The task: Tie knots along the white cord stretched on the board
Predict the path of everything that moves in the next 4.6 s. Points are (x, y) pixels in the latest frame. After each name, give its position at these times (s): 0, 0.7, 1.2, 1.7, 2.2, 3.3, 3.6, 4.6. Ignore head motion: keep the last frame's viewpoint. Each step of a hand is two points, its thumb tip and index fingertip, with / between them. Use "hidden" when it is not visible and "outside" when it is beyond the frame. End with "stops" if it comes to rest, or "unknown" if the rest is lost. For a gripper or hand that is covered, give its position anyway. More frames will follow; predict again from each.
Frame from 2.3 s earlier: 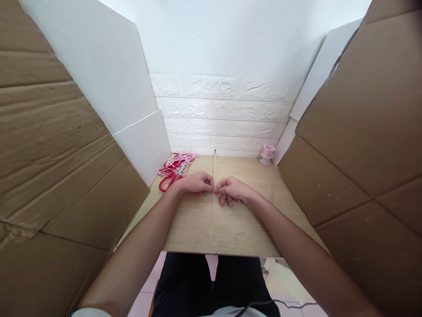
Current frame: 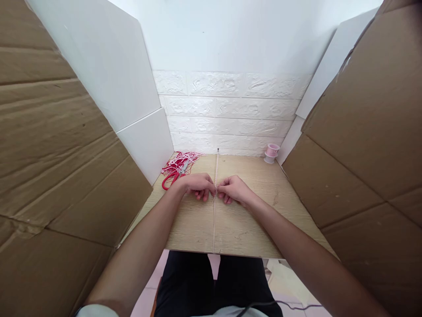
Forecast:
left hand: (218, 195)/(213, 198) (215, 193)/(210, 196) (216, 192)/(210, 196) (218, 194)/(212, 197) (215, 194)/(212, 197) (214, 190)/(214, 185) (214, 191)/(214, 187) (209, 190)/(210, 191)

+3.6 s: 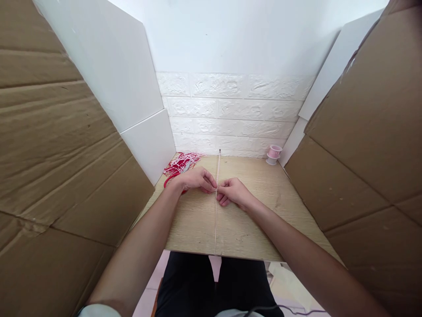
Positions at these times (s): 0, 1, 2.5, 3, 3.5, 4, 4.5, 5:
left hand: (216, 192)/(216, 188) (210, 190)/(212, 192) (208, 187)/(208, 188) (211, 193)/(208, 194) (213, 190)/(213, 190) (214, 192)/(214, 194) (213, 191)/(208, 194) (212, 191)/(207, 193)
right hand: (218, 191)/(217, 195) (217, 191)/(217, 195) (218, 192)/(218, 195) (222, 195)/(222, 196) (224, 192)/(224, 191) (223, 194)/(223, 195) (221, 196)/(226, 199) (221, 194)/(226, 198)

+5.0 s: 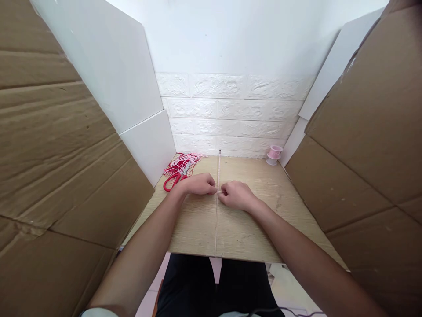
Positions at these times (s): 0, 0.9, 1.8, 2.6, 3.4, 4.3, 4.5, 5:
left hand: (212, 192)/(208, 193) (211, 192)/(207, 194) (213, 193)/(217, 193) stops

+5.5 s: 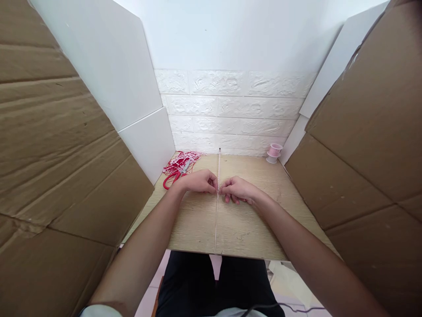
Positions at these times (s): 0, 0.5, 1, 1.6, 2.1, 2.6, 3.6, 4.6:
left hand: (216, 193)/(216, 193) (218, 189)/(217, 185) (215, 193)/(217, 189) (215, 192)/(217, 189) (217, 193)/(216, 188) (217, 194)/(216, 189) (218, 190)/(217, 184) (218, 191)/(216, 193)

